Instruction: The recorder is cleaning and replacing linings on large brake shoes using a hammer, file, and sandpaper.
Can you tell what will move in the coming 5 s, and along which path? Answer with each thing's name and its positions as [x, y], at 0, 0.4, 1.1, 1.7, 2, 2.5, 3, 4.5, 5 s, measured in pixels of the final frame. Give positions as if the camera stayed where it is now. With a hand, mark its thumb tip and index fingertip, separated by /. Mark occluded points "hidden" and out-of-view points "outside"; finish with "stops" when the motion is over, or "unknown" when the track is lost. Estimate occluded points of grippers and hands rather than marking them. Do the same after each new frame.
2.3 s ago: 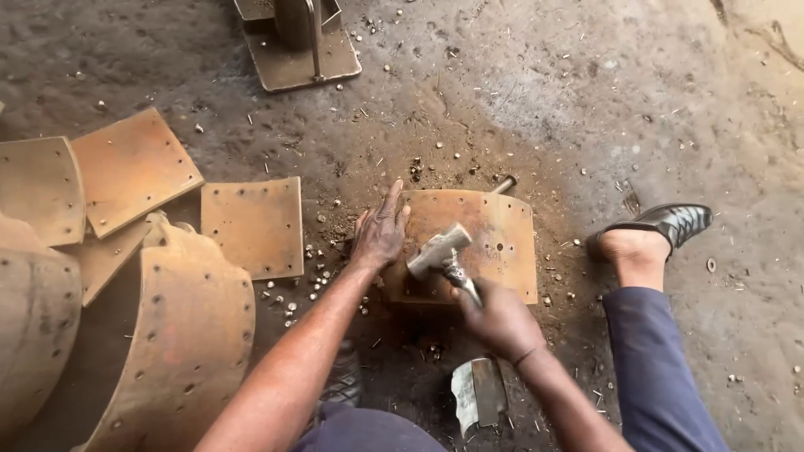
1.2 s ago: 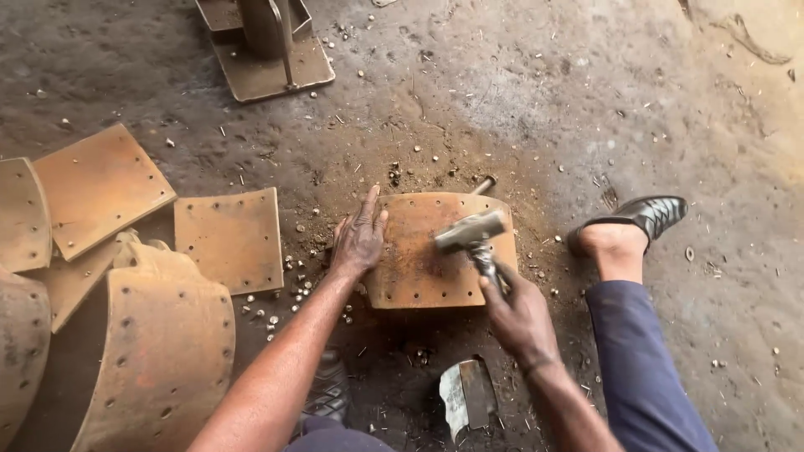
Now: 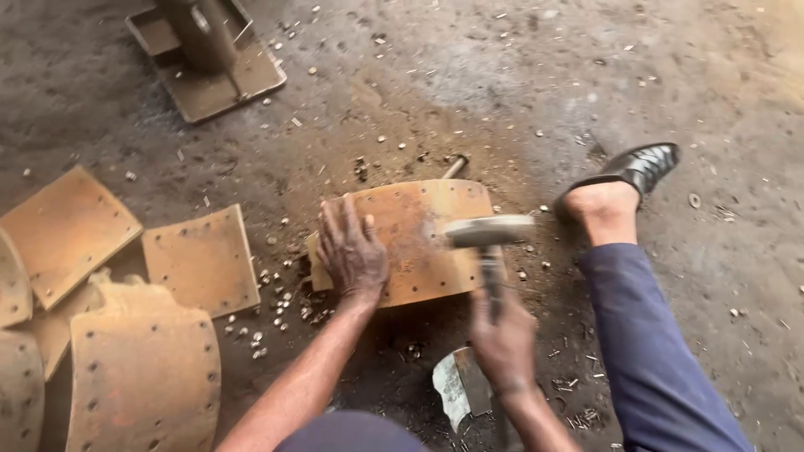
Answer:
steel hammer: [494, 282] [490, 277] [504, 261] [525, 262] [511, 260] [489, 262] [562, 282] [501, 262] [535, 261]
right hand: [492, 283]/[501, 261] [487, 286]/[502, 247] [491, 266]/[509, 232] [503, 269]/[520, 244] [494, 273]/[514, 243] [488, 265]/[502, 236] [537, 286]/[561, 259] [492, 270]/[501, 233] [512, 268]/[524, 254]

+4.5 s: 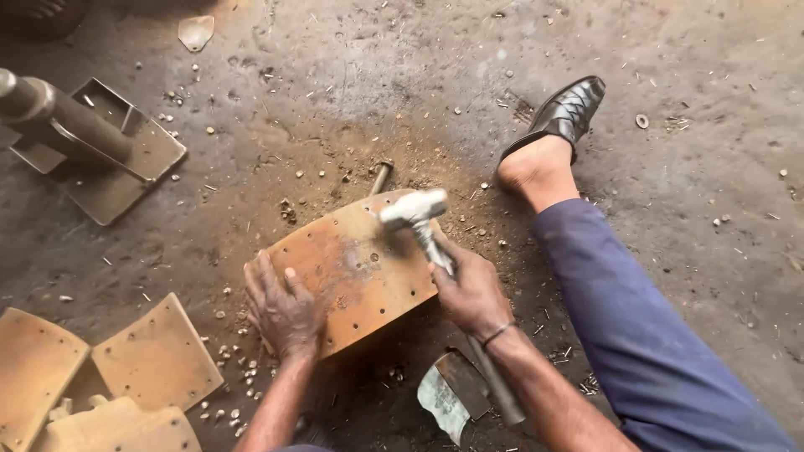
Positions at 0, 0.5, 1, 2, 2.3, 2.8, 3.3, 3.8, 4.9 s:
steel hammer: [442, 264] [470, 254] [479, 257] [432, 274] [473, 249] [436, 274] [457, 257] [509, 223] [530, 254]
short dark flat file: [462, 383] [462, 383] [462, 383] [462, 383] [462, 383] [462, 383] [462, 383] [462, 383] [459, 359]
right hand: [434, 275]/[435, 232] [450, 269]/[461, 249] [455, 265]/[468, 248] [427, 267]/[432, 275] [466, 241]/[459, 261] [438, 270]/[435, 277] [443, 255]/[436, 275] [487, 233]/[478, 246] [425, 387]/[456, 355]

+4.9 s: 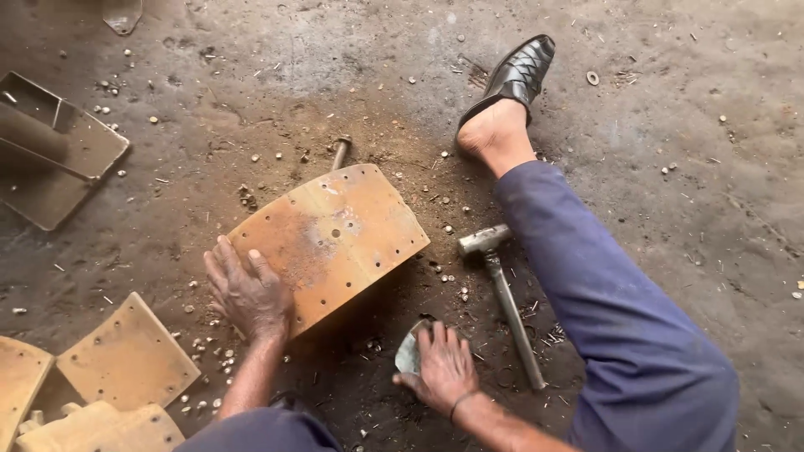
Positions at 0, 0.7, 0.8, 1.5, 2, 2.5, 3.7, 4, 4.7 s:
short dark flat file: [428, 326] [450, 287] [450, 238] [414, 208] [393, 184] [392, 182] [429, 249] [432, 243] [386, 193]
right hand: [401, 359]/[429, 326] [438, 294]/[448, 285] [442, 258]/[448, 251] [417, 215]/[423, 219] [401, 196]/[418, 206] [393, 190]/[414, 204] [431, 253]/[448, 258] [435, 250]/[445, 252] [394, 192]/[401, 199]

